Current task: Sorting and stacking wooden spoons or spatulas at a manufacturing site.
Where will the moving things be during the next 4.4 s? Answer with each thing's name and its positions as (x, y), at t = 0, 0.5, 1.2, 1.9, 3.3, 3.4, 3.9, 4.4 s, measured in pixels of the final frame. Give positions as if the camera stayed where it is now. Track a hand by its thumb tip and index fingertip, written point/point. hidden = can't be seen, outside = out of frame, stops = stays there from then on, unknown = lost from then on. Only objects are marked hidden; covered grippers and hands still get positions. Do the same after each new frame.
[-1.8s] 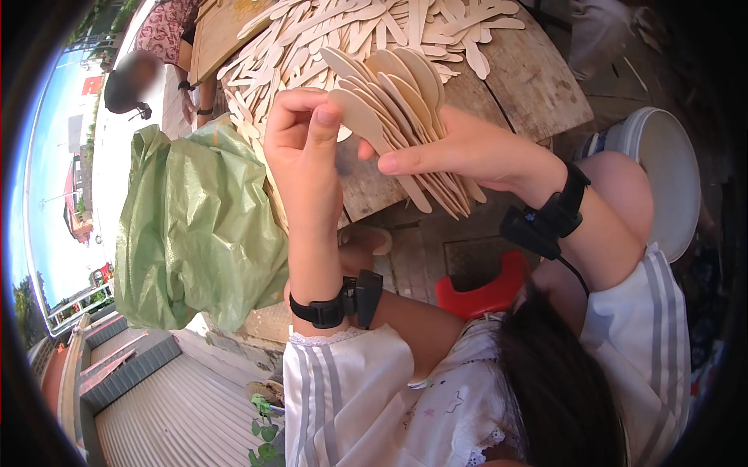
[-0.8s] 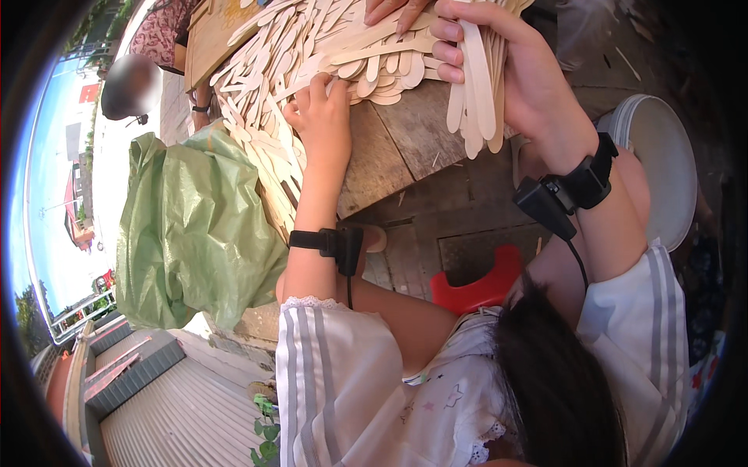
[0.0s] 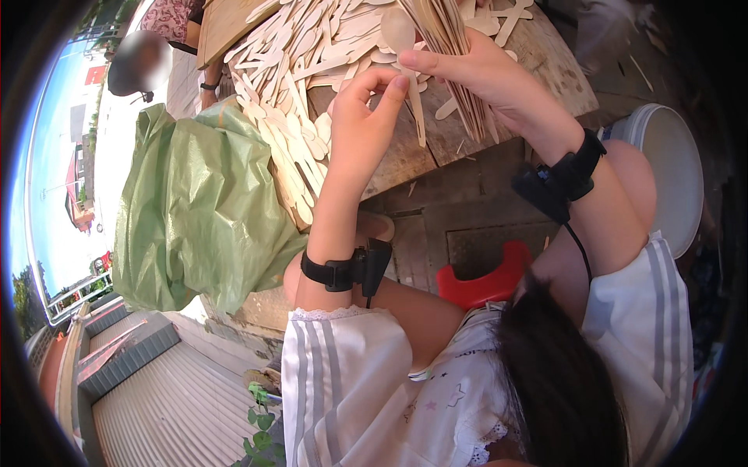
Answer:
bundle of wooden spoons: (450, 53) (473, 74) (442, 84) (417, 110) (529, 54) (520, 55) (466, 65) (554, 68)
wooden spoon: (409, 72) (477, 80) (444, 83) hidden hidden hidden hidden hidden
wooden spoon: hidden (332, 156) (352, 135) (396, 117) hidden hidden hidden hidden
wooden spoon: hidden hidden hidden hidden (459, 67) (451, 79) (393, 50) hidden
left hand: (404, 82)/(405, 85) (312, 153)/(297, 170) (345, 189)/(331, 191) (404, 146)/(405, 159) (455, 79)/(444, 76) (438, 83)/(435, 78) (394, 51)/(388, 45) (477, 81)/(466, 67)
right hand: (405, 61)/(405, 51) (430, 48)/(444, 69) (404, 59)/(422, 77) (379, 114)/(381, 111) outside outside (421, 85)/(404, 46) outside

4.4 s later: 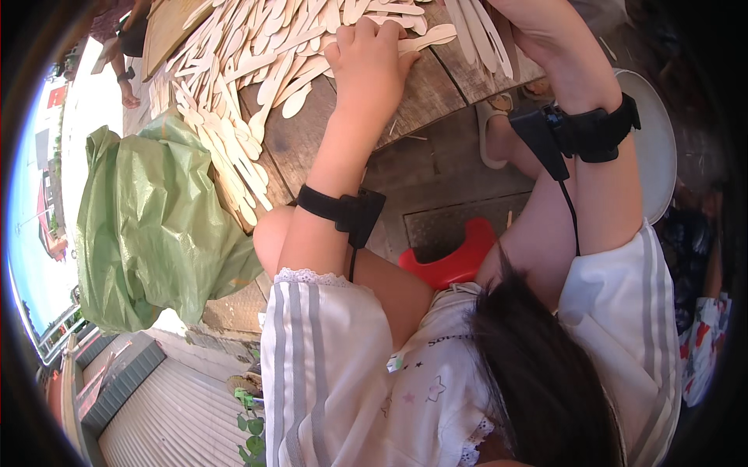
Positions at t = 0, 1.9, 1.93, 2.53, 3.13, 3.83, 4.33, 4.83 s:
bundle of wooden spoons: (482, 28) (396, 52) (395, 52) (402, 60) (381, 70) (371, 78) (383, 67) (376, 70)
wooden spoon: (415, 44) (341, 43) (337, 41) hidden hidden hidden hidden hidden
wooden spoon: hidden hidden hidden hidden hidden hidden (280, 66) (295, 85)
left hand: (412, 57)/(398, 44) (340, 54)/(354, 67) (338, 53)/(352, 66) (306, 85)/(294, 76) (277, 83)/(293, 83) (279, 101)/(264, 96) (268, 88)/(272, 93) (267, 85)/(281, 86)
right hand: outside outside outside outside (326, 25)/(306, 28) (325, 34)/(314, 35) (331, 24)/(322, 22) (320, 8)/(315, 11)

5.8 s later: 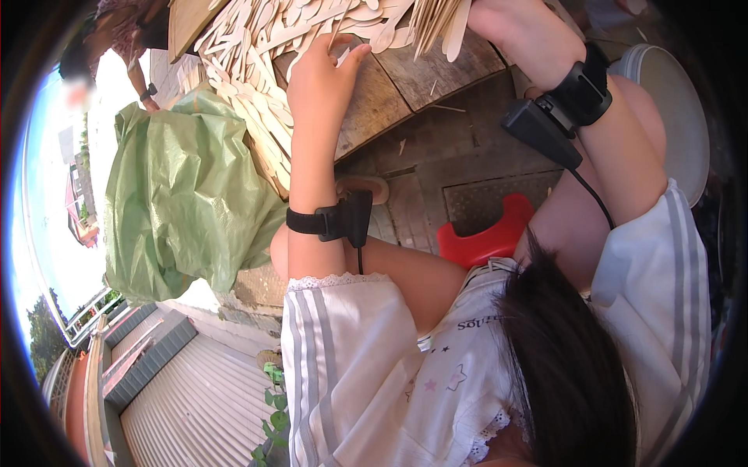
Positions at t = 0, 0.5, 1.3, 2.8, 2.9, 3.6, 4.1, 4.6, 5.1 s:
bundle of wooden spoons: (439, 21) (489, 15) (381, 56) (482, 9) (486, 9) (401, 24) (440, 25) outside outside
wooden spoon: (333, 35) (336, 5) (239, 31) hidden hidden hidden hidden hidden hidden
wooden spoon: hidden hidden hidden (419, 30) (419, 30) (354, 42) hidden hidden hidden
left hand: (364, 53)/(343, 48) (362, 33)/(344, 39) (259, 39)/(271, 38) (408, 49)/(379, 30) (412, 47)/(383, 30) (362, 41)/(346, 34) (333, 22)/(320, 27) (367, 13)/(335, 20) (360, 1)/(334, 1)
right hand: outside outside (334, 40)/(327, 48) outside outside (401, 54)/(393, 38) outside outside outside

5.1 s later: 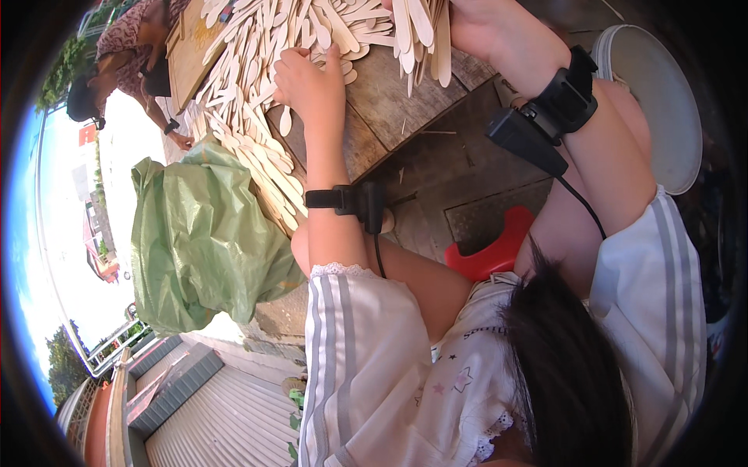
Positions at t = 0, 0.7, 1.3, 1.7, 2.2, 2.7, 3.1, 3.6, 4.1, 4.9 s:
bundle of wooden spoons: (421, 32) (374, 36) (391, 46) (370, 37) (362, 52) (423, 38) (407, 36) (452, 34) (450, 30) (362, 89)
wooden spoon: hidden hidden (307, 77) (306, 63) (324, 66) hidden hidden hidden hidden hidden
wooden knife: hidden hidden hidden hidden hidden (345, 37) (427, 63) stops
left hand: (332, 50)/(309, 53) (272, 50)/(287, 51) (317, 97)/(295, 103) (298, 91)/(285, 93) (316, 68)/(311, 69) (383, 51)/(352, 58) (349, 64)/(333, 69) (381, 60)/(356, 44) (346, 59)/(344, 58) (331, 105)/(309, 105)
right hand: outside (332, 48)/(309, 32) (333, 11)/(329, 18) (334, 24)/outside (335, 74)/(318, 55) outside outside outside outside (349, 119)/(339, 100)

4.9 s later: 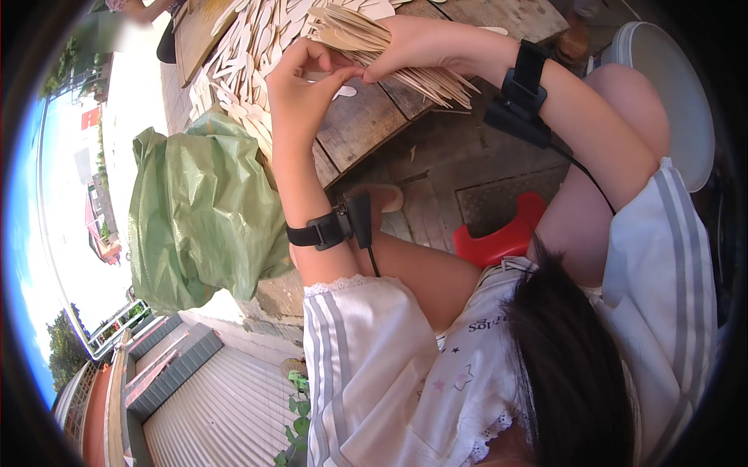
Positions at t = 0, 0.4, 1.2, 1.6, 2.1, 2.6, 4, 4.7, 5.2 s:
bundle of wooden spoons: (386, 53) (459, 10) (347, 56) (368, 64) (427, 34) (401, 35) (329, 62) (395, 37) (397, 27)
wooden spoon: hidden (322, 42) (363, 88) (347, 84) (398, 33) hidden hidden hidden hidden
wooden spoon: hidden hidden hidden hidden (280, 56) (372, 35) hidden hidden hidden
wooden spoon: hidden hidden hidden hidden hidden hidden (327, 103) (360, 39) hidden
wooden spoon: hidden hidden hidden hidden hidden hidden hidden (334, 70) (359, 86)
left hand: (351, 67)/(329, 65) (323, 52)/(308, 46) (329, 86)/(312, 74) (263, 54)/(257, 58) (297, 65)/(295, 88) (377, 63)/(382, 85) (312, 106)/(302, 97) (329, 79)/(319, 72) (325, 85)/(314, 74)
right hand: (370, 81)/(360, 64) outside (337, 75)/(306, 58) (343, 75)/(344, 79) (376, 4)/(358, 6) outside (334, 92)/(301, 71) outside (357, 9)/outside

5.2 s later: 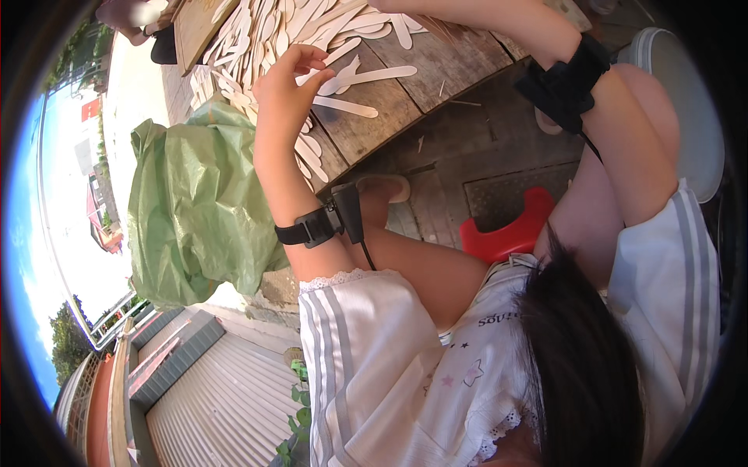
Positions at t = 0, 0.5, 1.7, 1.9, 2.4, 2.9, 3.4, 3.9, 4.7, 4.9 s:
bundle of wooden spoons: (415, 16) (400, 23) (415, 60) (413, 62) (426, 55) (416, 71) (420, 68) (435, 61) (412, 42) (386, 9)
wooden spoon: (368, 76) (366, 67) (398, 67) hidden hidden hidden hidden hidden hidden hidden
wooden spoon: (337, 104) (337, 104) (341, 110) (339, 83) (362, 91) (399, 70) hidden hidden hidden hidden
left hand: (333, 74)/(320, 63) (328, 96)/(317, 88) (333, 122)/(329, 107) (340, 107)/(332, 91) (352, 100)/(346, 91) (382, 93)/(398, 77) (287, 78)/(288, 58) (312, 90)/(300, 89) (316, 115)/(300, 112) (292, 95)/(285, 94)
right hand: outside (363, 12)/outside (356, 39)/(350, 42) (354, 36)/(346, 39) (363, 35)/(358, 36) (365, 41)/(355, 51) (367, 42)/(345, 43) (388, 33)/(361, 34) (356, 27)/outside (348, 15)/outside

